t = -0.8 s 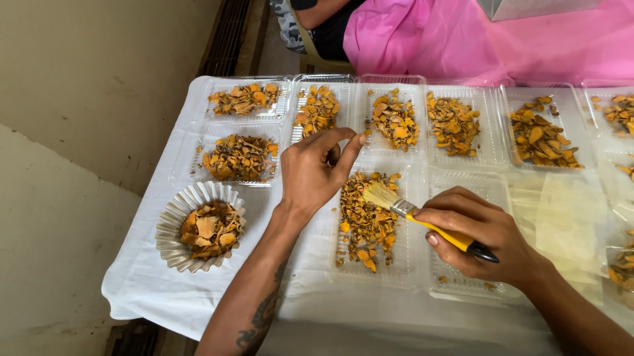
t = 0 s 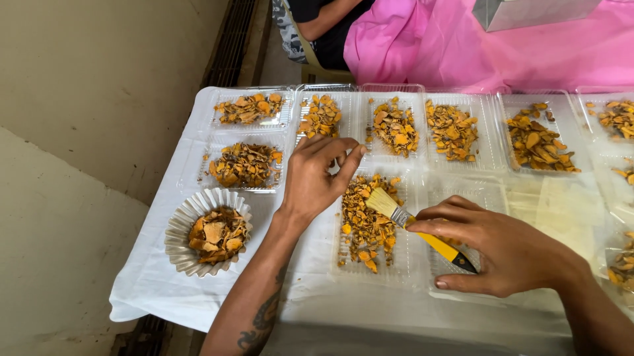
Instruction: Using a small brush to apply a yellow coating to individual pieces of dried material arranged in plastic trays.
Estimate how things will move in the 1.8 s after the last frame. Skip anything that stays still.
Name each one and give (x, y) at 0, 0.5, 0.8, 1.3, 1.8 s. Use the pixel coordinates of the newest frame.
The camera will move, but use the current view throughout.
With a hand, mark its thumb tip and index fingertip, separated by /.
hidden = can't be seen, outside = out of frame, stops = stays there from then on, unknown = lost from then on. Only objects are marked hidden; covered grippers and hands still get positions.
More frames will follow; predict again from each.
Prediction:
small yellow paintbrush with black tip: (420, 229) (412, 252) (412, 252) (412, 252) (426, 267)
left hand: (362, 151)/(358, 152) (337, 148)/(332, 151) (350, 259)/(345, 243) (349, 298)/(348, 287) (343, 312)/(353, 305)
right hand: (434, 285)/(405, 229) (462, 304)/(452, 267) (449, 295)/(447, 262) (450, 309)/(454, 283) (464, 293)/(465, 271)

